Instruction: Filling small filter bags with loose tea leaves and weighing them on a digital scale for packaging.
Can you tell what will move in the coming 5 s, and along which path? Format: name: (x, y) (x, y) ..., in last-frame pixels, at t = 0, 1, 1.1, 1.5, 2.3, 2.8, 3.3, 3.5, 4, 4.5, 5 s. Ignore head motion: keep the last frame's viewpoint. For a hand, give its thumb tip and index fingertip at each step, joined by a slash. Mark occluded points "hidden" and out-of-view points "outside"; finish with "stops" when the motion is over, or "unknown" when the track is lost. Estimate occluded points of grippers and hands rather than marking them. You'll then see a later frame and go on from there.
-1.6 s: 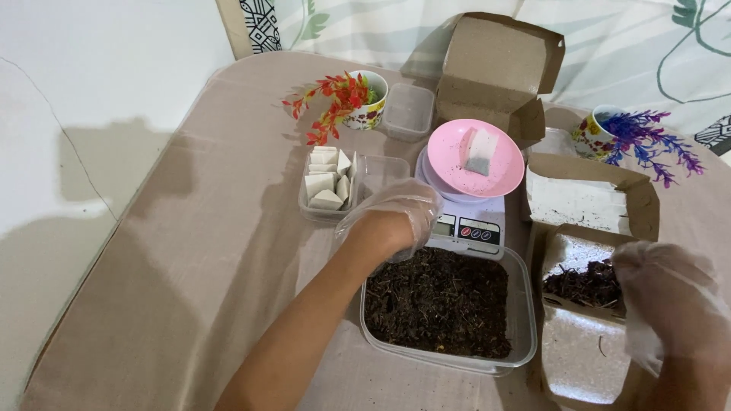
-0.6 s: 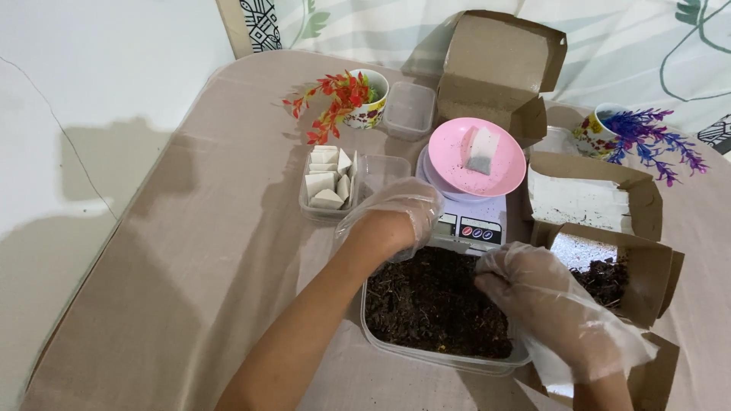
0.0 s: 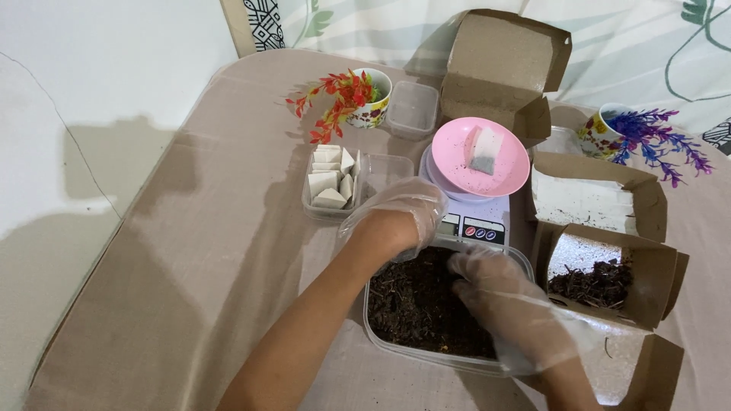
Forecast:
left hand: (404, 228)/(414, 238) (410, 224)/(418, 233) (413, 223)/(419, 232) (411, 226)/(418, 233) (414, 222)/(420, 233) (419, 222)/(421, 236) (413, 227)/(420, 234) stops
right hand: (459, 290)/(447, 273) (458, 283)/(441, 267) (469, 281)/(447, 265) (454, 299)/(439, 269) (458, 296)/(438, 267) (472, 275)/(457, 266) (492, 278)/(474, 266) (550, 263)/(535, 250) (610, 280)/(601, 262) (487, 288)/(477, 302) (507, 298)/(471, 284)

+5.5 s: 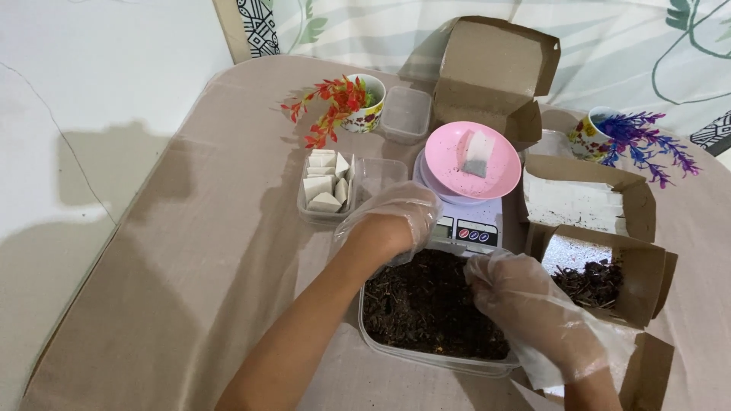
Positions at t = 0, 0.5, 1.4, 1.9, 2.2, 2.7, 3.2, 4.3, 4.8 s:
left hand: (402, 231)/(411, 240) (404, 228)/(411, 237) (410, 233)/(417, 241) (412, 234)/(417, 240) stops
right hand: (484, 288)/(484, 303) (525, 268)/(507, 259) (481, 307)/(468, 293) (466, 283)/(455, 283) (465, 290)/(448, 286) (475, 285)/(472, 297) (471, 292)/(456, 293) (489, 283)/(473, 288) (500, 308)/(479, 312)

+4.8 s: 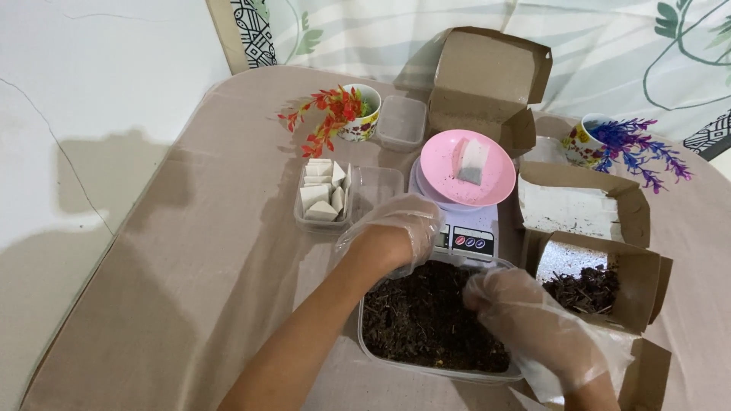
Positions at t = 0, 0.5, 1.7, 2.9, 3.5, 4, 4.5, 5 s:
right hand: (496, 315)/(476, 320) (485, 308)/(465, 315) (474, 290)/(464, 287) (446, 312)/(426, 315) (415, 325)/(398, 303) (465, 323)/(439, 313) (459, 305)/(439, 295) (467, 300)/(432, 290)

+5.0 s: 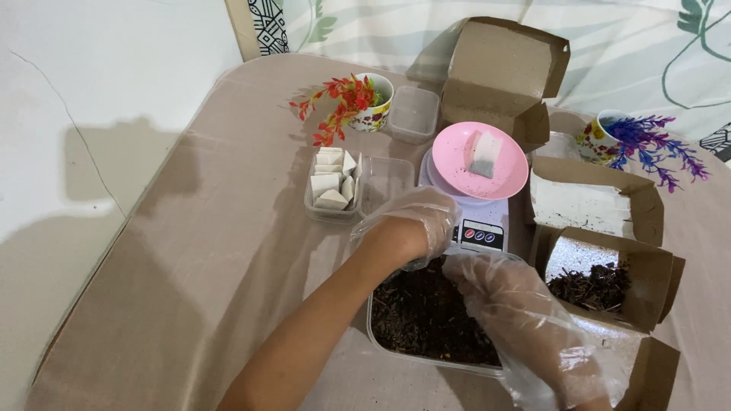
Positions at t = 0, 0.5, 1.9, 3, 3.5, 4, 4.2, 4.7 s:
right hand: (474, 292)/(439, 281) (426, 310)/(401, 289) (476, 306)/(457, 293) (473, 297)/(477, 315) (518, 318)/(515, 329) (497, 322)/(486, 327) (508, 311)/(492, 320) (507, 323)/(503, 330)

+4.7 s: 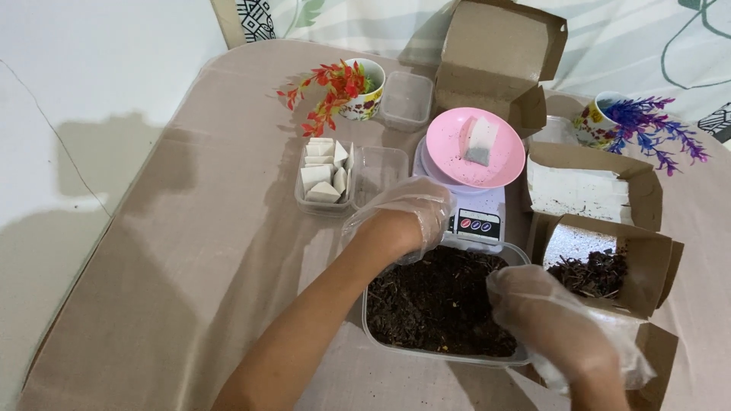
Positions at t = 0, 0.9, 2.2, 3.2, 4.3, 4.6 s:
right hand: (507, 313)/(503, 320) (496, 291)/(491, 298) (608, 261)/(598, 246) (522, 302)/(505, 306) (461, 333)/(450, 307) (452, 322)/(428, 299)

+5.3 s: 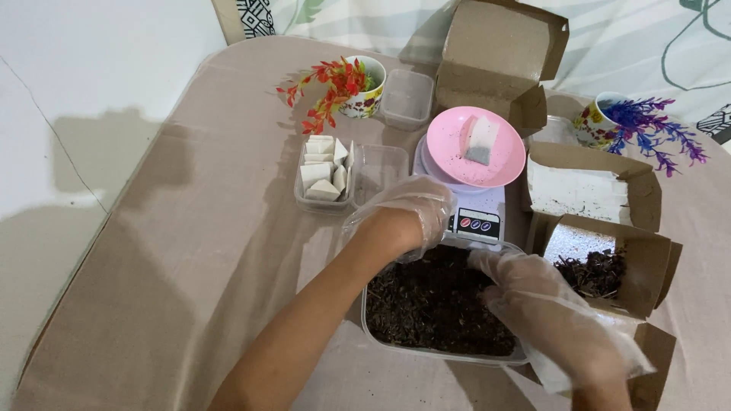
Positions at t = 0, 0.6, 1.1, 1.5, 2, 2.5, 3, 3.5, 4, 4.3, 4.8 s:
right hand: (493, 295)/(466, 260) (513, 290)/(494, 299) (497, 305)/(477, 302) (495, 293)/(480, 293) (487, 309)/(479, 308) (501, 297)/(504, 297) (508, 308)/(502, 321) (501, 308)/(472, 294) (479, 304)/(473, 315) (478, 311)/(454, 310) (497, 284)/(470, 285)

